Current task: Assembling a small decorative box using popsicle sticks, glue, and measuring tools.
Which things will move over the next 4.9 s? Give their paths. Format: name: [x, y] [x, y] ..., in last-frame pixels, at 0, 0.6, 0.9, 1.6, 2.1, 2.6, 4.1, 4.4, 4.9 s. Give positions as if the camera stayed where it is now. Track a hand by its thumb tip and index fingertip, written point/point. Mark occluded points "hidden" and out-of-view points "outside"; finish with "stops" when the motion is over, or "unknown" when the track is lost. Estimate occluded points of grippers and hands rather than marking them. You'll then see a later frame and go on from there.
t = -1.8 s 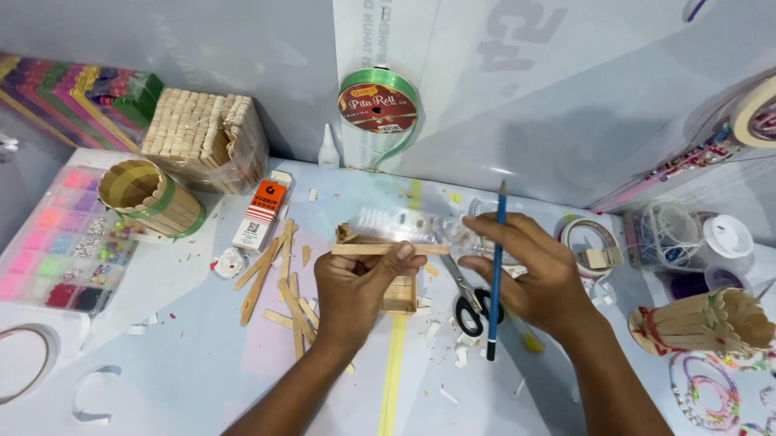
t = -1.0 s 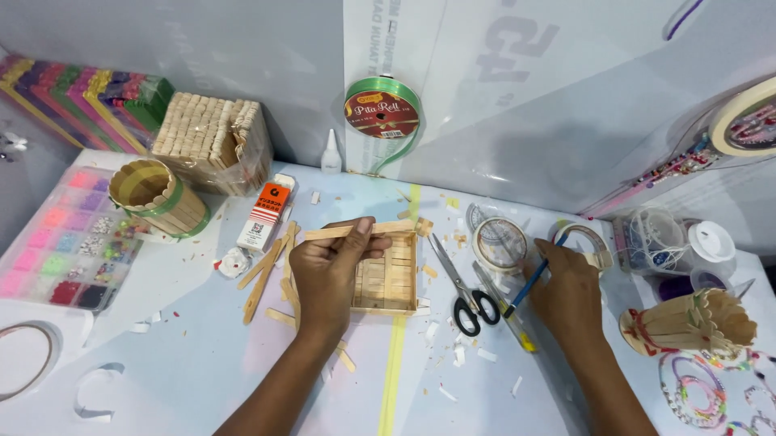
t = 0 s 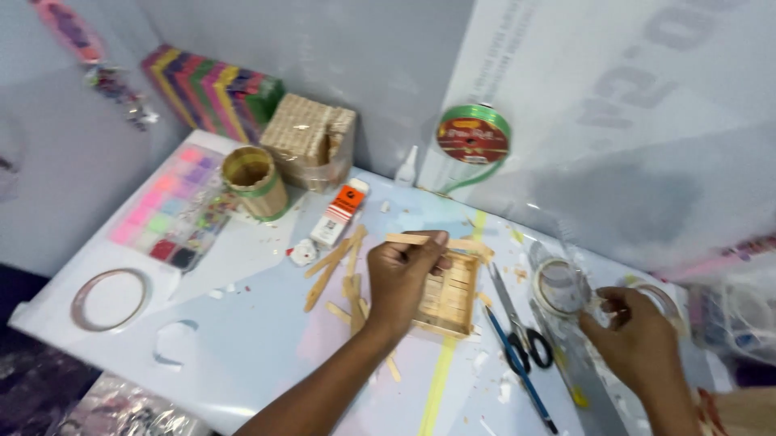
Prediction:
blue pencil: [519, 367] [519, 367] [519, 367] [519, 367] [519, 367] [519, 367] [287, 129] [260, 173] [260, 173]
clear plastic ruler: [565, 276] [273, 92] [254, 118] [249, 161] stops
wooden popsicle stick: [427, 242] [416, 243] [419, 242] [429, 239] [486, 274] [475, 265] hidden hidden [461, 248]
left hand: [444, 236]/[447, 246] [447, 247]/[448, 265] [439, 250]/[438, 257] [438, 234]/[441, 241] [479, 268]/[480, 249] [469, 276]/[473, 270] [451, 255]/[454, 253] [445, 264]/[443, 259] [455, 256]/[454, 250]
right hand: [583, 316]/[601, 297] [272, 118]/[274, 117] [271, 138]/[271, 147] [466, 209]/[462, 204] [509, 270]/[501, 275] [527, 353]/[529, 322] [289, 126]/[291, 117] [291, 167]/[282, 146] [516, 274]/[522, 268]

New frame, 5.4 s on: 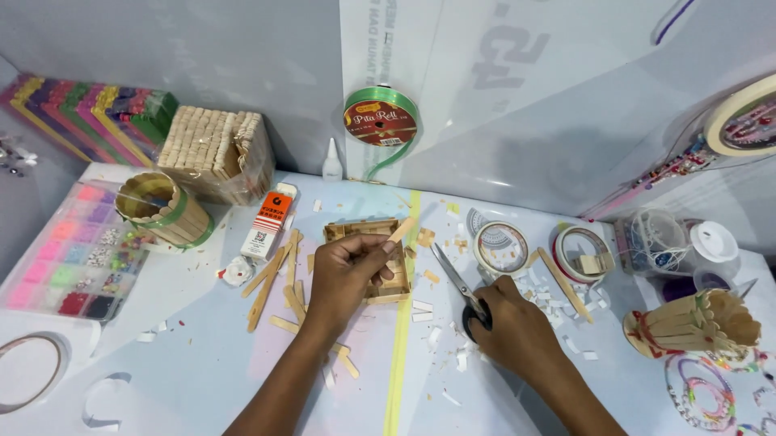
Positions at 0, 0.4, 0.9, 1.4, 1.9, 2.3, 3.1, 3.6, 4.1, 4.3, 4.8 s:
wooden popsicle stick: [398, 235] [405, 240] [418, 258] [433, 270] [432, 272] [432, 273] [431, 275] [430, 277] [418, 271] [414, 268] [416, 265]
black-handled scissors: [467, 294] [472, 291] [452, 304] [448, 306] [447, 308] [446, 308] [446, 308] [445, 309] [444, 320] [466, 305] [463, 295]
left hand: [392, 246]/[394, 241] [396, 250]/[400, 247] [414, 268]/[416, 260] [427, 279]/[430, 276] [426, 281]/[429, 278] [427, 283]/[428, 280] [426, 284]/[428, 282] [424, 282]/[427, 282] [429, 289]/[430, 295] [413, 273]/[417, 270] [412, 270]/[411, 236]
right hand: [476, 321]/[478, 303] [491, 319]/[472, 292] [452, 337]/[442, 297] [448, 339]/[439, 298] [446, 341]/[436, 299] [445, 342]/[438, 295] [444, 343]/[437, 297] [442, 345]/[437, 299] [444, 359]/[439, 319] [456, 336]/[465, 310] [468, 298]/[464, 288]

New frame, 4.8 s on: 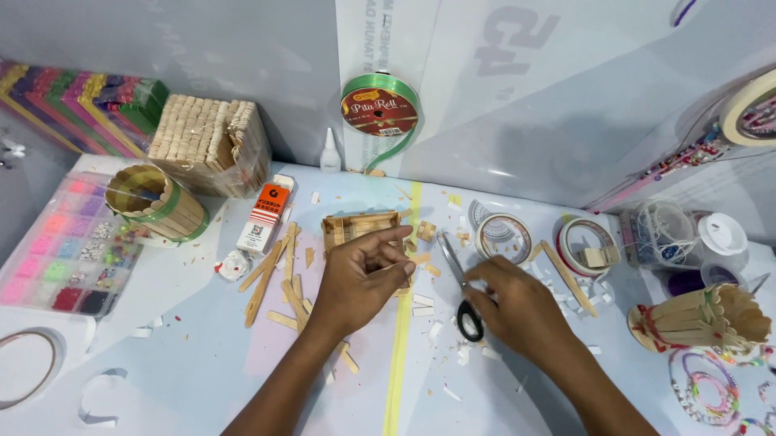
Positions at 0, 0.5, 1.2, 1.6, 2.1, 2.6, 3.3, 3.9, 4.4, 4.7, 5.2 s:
wooden popsicle stick: [416, 259] [407, 256] [381, 238] [371, 243] stops
black-handled scissors: [464, 289] [462, 308] stops
left hand: [412, 265]/[411, 230] [398, 265]/[405, 230] [310, 228]/[330, 198] [324, 234]/[337, 220] [328, 243]/[340, 232] [332, 244]/[340, 229] [332, 243]/[340, 228] [337, 245]/[342, 231] [342, 248]/[342, 225] [340, 249]/[339, 209] [347, 250]/[343, 209]
right hand: [469, 293]/[465, 282] [429, 252]/[419, 254] [406, 239]/[398, 234] [403, 238]/[393, 237] [402, 238]/[393, 239] [400, 237]/[393, 240] [399, 237]/[393, 238] [397, 246]/[391, 242] [394, 246]/[387, 243] [394, 246]/[389, 245] [393, 248]/[391, 251]

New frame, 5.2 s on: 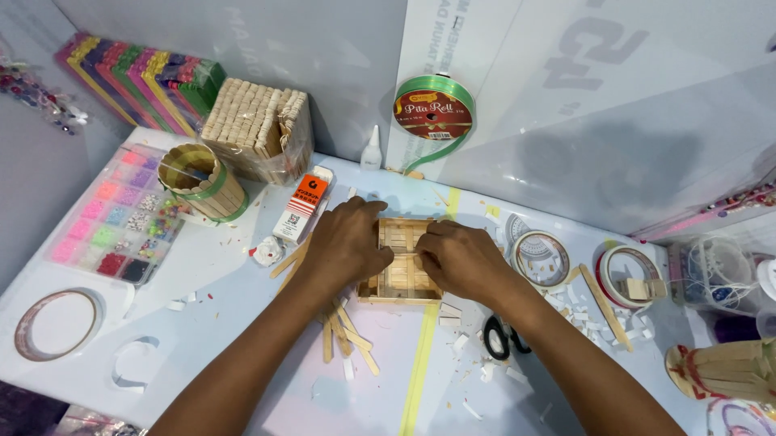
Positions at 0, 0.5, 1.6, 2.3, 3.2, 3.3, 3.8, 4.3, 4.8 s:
wooden popsicle stick: [404, 252] [405, 253] [434, 271] [436, 257] [429, 260] stops
square popsicle-stick box: [400, 259] [400, 260] [427, 263] [434, 246] [424, 253] stops
left hand: [381, 252]/[381, 209] [381, 247]/[380, 203] [423, 225]/[434, 198] [402, 225]/[407, 216] [396, 227]/[401, 226] stops
right hand: [427, 254]/[424, 257] [428, 254]/[424, 254] [466, 277]/[459, 256] [469, 274]/[464, 262] [431, 268]/[430, 271] [436, 269]/[435, 270] [421, 277]/[425, 281] stops

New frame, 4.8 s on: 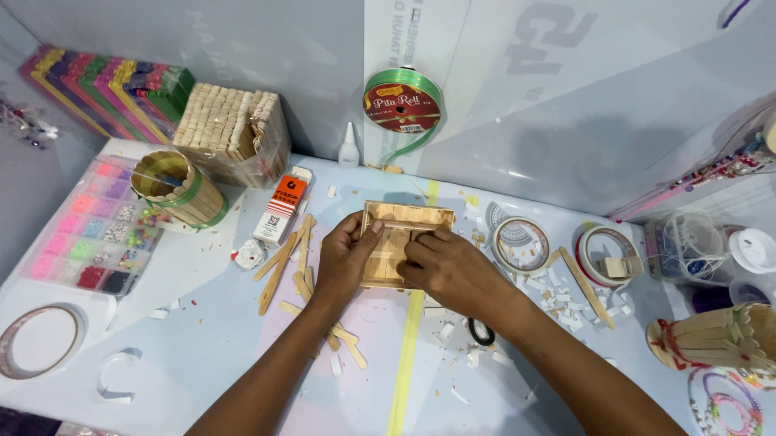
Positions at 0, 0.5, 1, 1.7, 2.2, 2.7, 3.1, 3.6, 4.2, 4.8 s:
wooden popsicle stick: [410, 246] [410, 244] [409, 244] [405, 250] [403, 249] [406, 250] [400, 253] [412, 238] [422, 221] [422, 223]
square popsicle-stick box: [405, 246] [405, 246] [404, 245] [402, 241] [403, 239] [405, 241] [400, 243] [414, 228] [426, 210] [425, 212]
left hand: [378, 222]/[382, 222] [379, 222]/[385, 219] [380, 221]/[384, 219] [372, 218]/[378, 212] [375, 218]/[379, 207] [365, 216]/[377, 204] [356, 218]/[368, 206] [363, 226]/[360, 193] [401, 249]/[390, 214] [408, 255]/[389, 211]
right hand: [404, 267]/[407, 274] [404, 267]/[407, 272] [407, 266]/[406, 272] [435, 252]/[431, 251] [436, 244]/[459, 206] [443, 243]/[437, 227] [435, 247]/[430, 233] [453, 234]/[444, 224] [465, 220]/[454, 212] [467, 220]/[454, 209]

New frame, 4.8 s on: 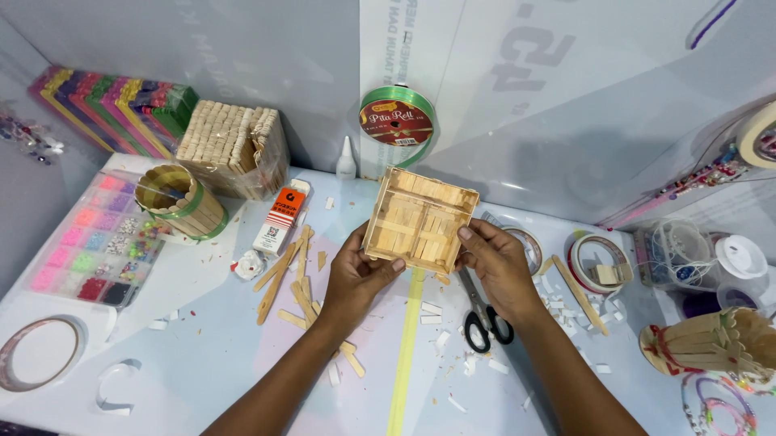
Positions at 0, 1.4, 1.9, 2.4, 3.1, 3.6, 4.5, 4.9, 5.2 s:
wooden popsicle stick: [417, 231] [399, 261] [403, 251] [402, 251] [404, 249] [407, 247] [414, 242] stops
square popsicle-stick box: [420, 220] [394, 252] [404, 243] [402, 242] [406, 239] [408, 237] [415, 232] stops
left hand: [403, 262]/[385, 220] [403, 265]/[355, 207] [385, 267]/[356, 208] [387, 271]/[357, 212] [358, 244]/[337, 192] [365, 242]/[378, 230] [388, 274]/[400, 257] [397, 270]/[401, 268] [399, 269]/[403, 269]
right hand: [460, 228]/[448, 218] [432, 247]/[425, 236] [440, 240]/[432, 228] [441, 240]/[431, 230] [444, 237]/[436, 226] [446, 236]/[437, 226] [451, 230]/[443, 220] stops

